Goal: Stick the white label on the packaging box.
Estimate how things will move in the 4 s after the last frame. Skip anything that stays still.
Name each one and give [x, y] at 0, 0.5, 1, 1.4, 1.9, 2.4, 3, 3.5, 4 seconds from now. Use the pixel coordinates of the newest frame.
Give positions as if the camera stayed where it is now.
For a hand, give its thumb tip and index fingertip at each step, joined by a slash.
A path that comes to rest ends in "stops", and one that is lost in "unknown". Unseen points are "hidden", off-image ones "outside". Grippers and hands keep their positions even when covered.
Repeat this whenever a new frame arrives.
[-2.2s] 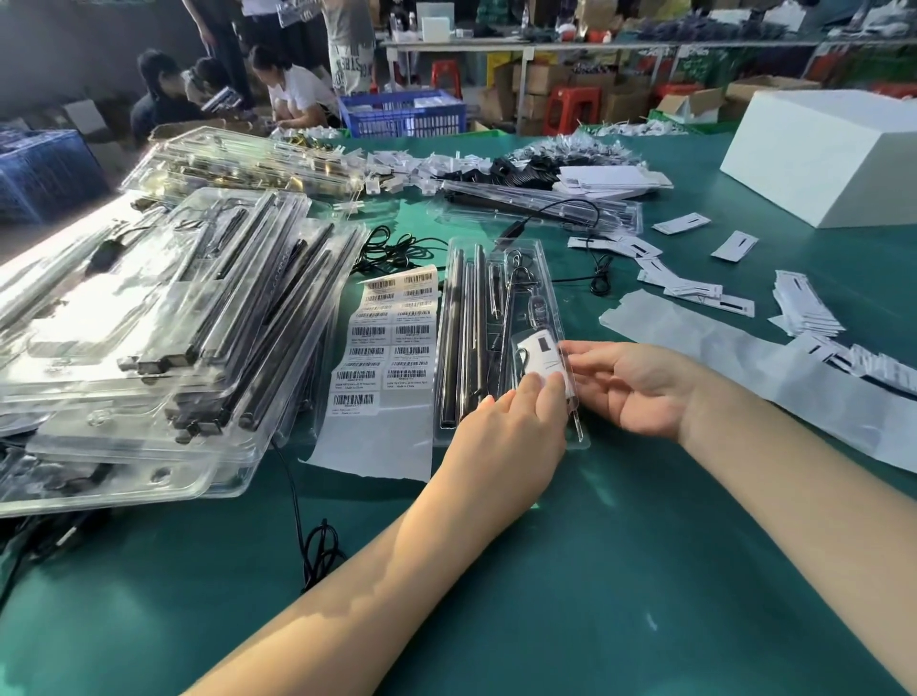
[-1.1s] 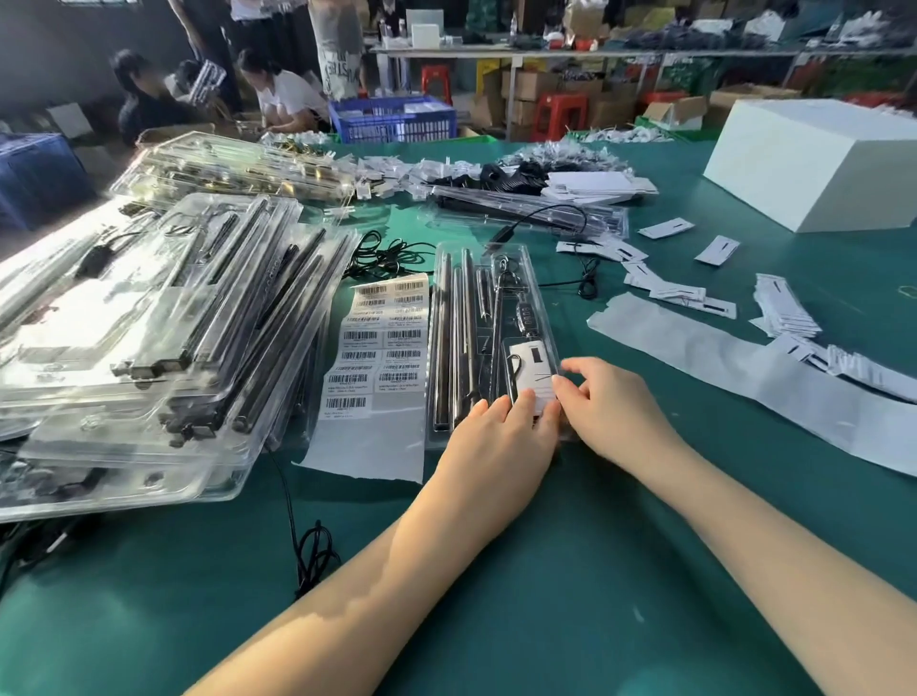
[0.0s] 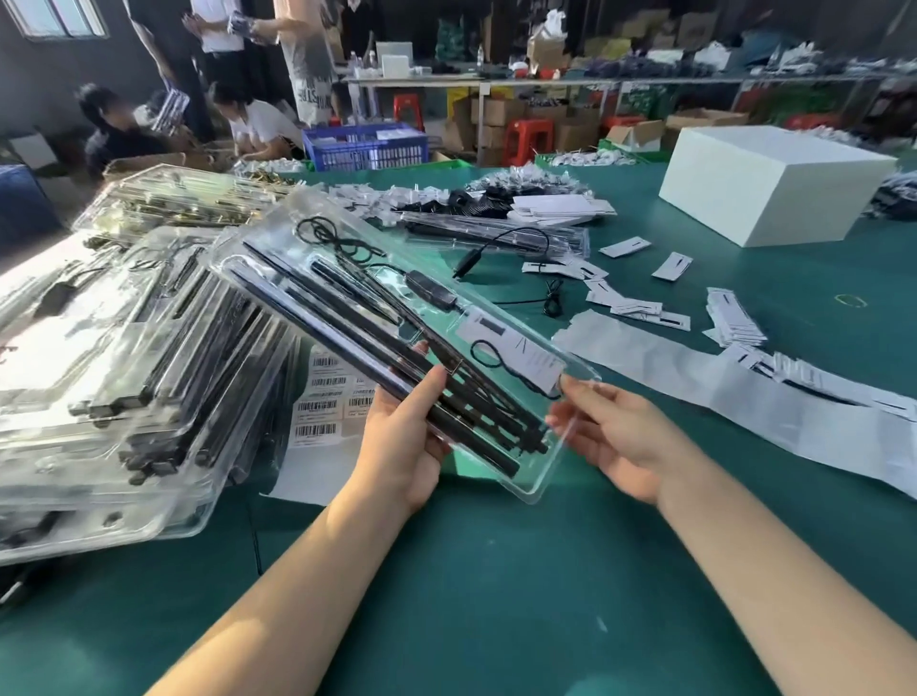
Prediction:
clear blister pack with black rods: [404, 344] [407, 346] [408, 347] [413, 352] [445, 366] [480, 380] [440, 361] [420, 357] [460, 367]
white product label: [512, 349] [516, 354] [515, 350] [516, 349] [536, 373] [559, 401] [533, 363] [520, 359] [560, 383]
left hand: [445, 372]/[436, 362] [448, 374]/[440, 360] [446, 375]/[436, 361] [446, 376]/[444, 369] [456, 382]/[457, 375] [478, 403]/[477, 394] [459, 381]/[459, 375] [453, 379]/[453, 370] [484, 391]/[488, 373]
right hand: [557, 384]/[552, 392] [556, 403]/[553, 393] [563, 398]/[559, 388] [569, 387]/[564, 385] [617, 409]/[587, 385] [582, 460]/[560, 430] [575, 410]/[563, 404] [567, 413]/[569, 403] [543, 344]/[538, 353]

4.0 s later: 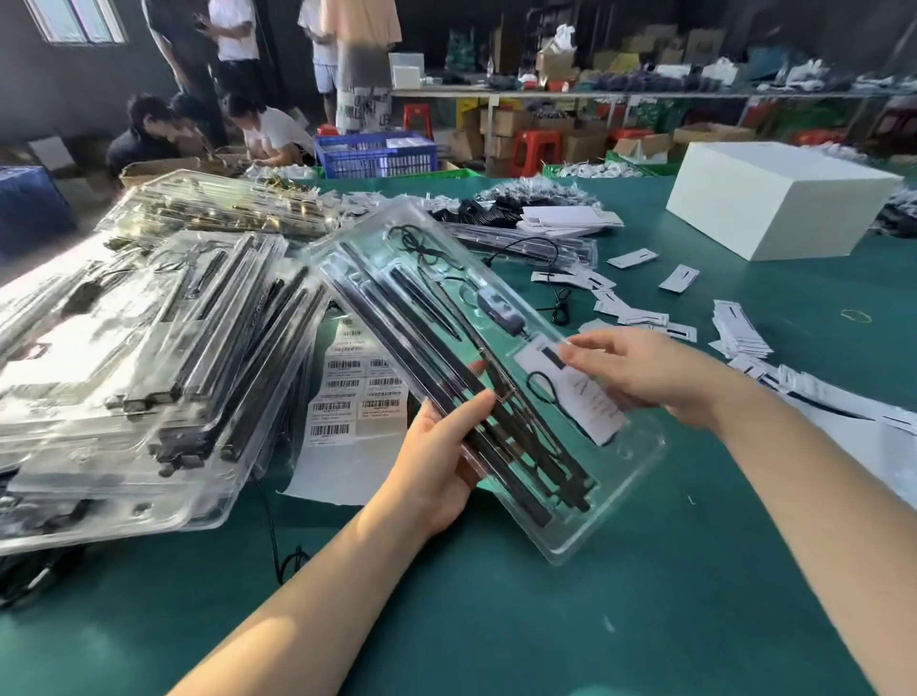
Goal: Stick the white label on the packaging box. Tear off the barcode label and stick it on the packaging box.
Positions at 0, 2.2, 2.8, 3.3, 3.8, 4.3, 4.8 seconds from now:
clear blister pack with black rods: [473, 373] hidden [600, 404] stops
sheet of barcode stickers: [355, 410] [362, 408] [469, 374] [478, 407] [491, 404] stops
small barcode sticker: hidden hidden hidden [452, 380] [481, 395] [486, 400] [488, 406]
right hand: [555, 352]/[548, 361] [366, 345]/[387, 349] [507, 289]/[505, 293] [494, 352]/[536, 318] [482, 412]/[489, 390] [487, 402]/[493, 397] [501, 400]/[496, 403]

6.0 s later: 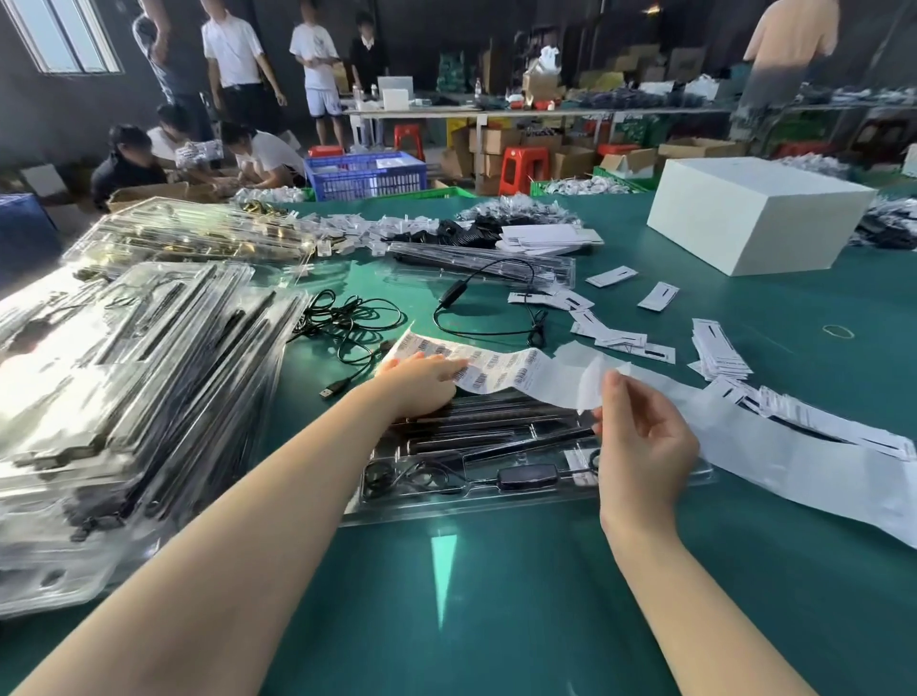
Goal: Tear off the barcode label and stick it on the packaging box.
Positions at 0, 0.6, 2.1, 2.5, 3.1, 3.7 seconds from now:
sheet of barcode stickers: [487, 369] [447, 355] stops
small barcode sticker: [590, 385] [556, 395] [434, 431] [426, 437] [417, 474] [415, 476]
left hand: [446, 386]/[470, 356] [458, 423]/[443, 383] [416, 423]/[414, 435] [413, 428]/[410, 436] [397, 462]/[382, 480] [398, 472]/[412, 452]
right hand: [617, 374]/[604, 385] [574, 385]/[564, 393] [461, 415]/[465, 427] [444, 423]/[452, 426] [432, 454]/[446, 473] [422, 475]/[421, 464]

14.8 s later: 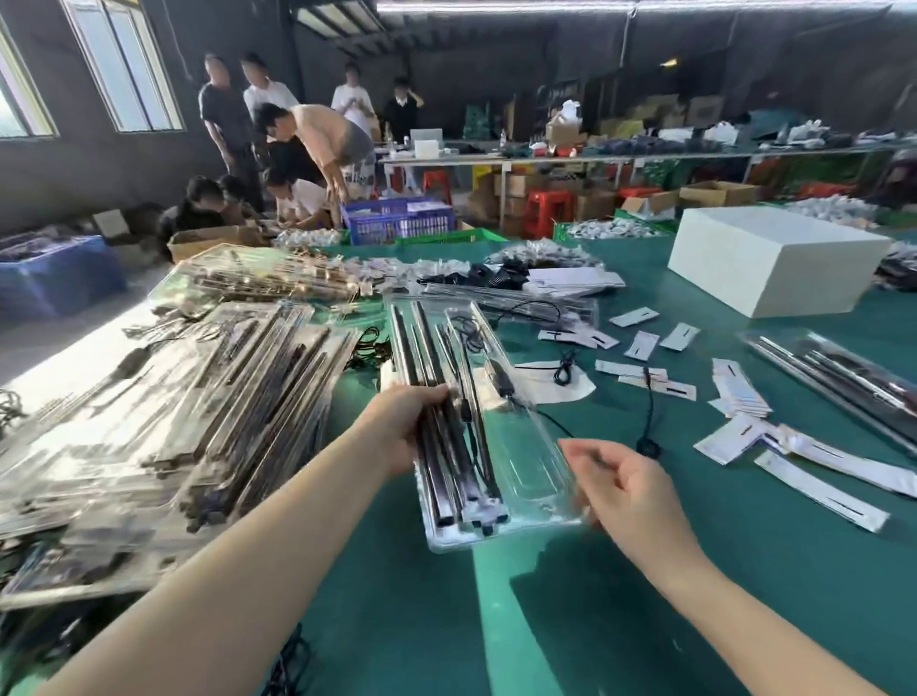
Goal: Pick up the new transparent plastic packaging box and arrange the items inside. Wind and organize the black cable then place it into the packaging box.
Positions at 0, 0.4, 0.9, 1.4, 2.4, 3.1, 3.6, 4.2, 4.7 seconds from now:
clear blister pack with black rods: [476, 423] [483, 440] [466, 450] [446, 459] stops
black USB cable: [645, 442] [645, 442] [685, 473] [611, 444] [563, 376] [503, 439] [495, 438] [508, 439] [483, 437]
left hand: [451, 398]/[458, 404] [456, 415]/[461, 424] [434, 425]/[419, 425] [595, 457]/[614, 436] [612, 435]/[587, 380] [495, 395]/[514, 416] [513, 400]/[512, 414] [508, 394]/[533, 397] [487, 391]/[498, 396]
right hand: [571, 449]/[562, 441] [569, 459]/[547, 435] [608, 505]/[594, 492] [581, 452]/[588, 415] [588, 328]/[572, 318] [578, 410]/[576, 409] [525, 450]/[506, 430] [512, 468]/[509, 471] [544, 477]/[539, 448]

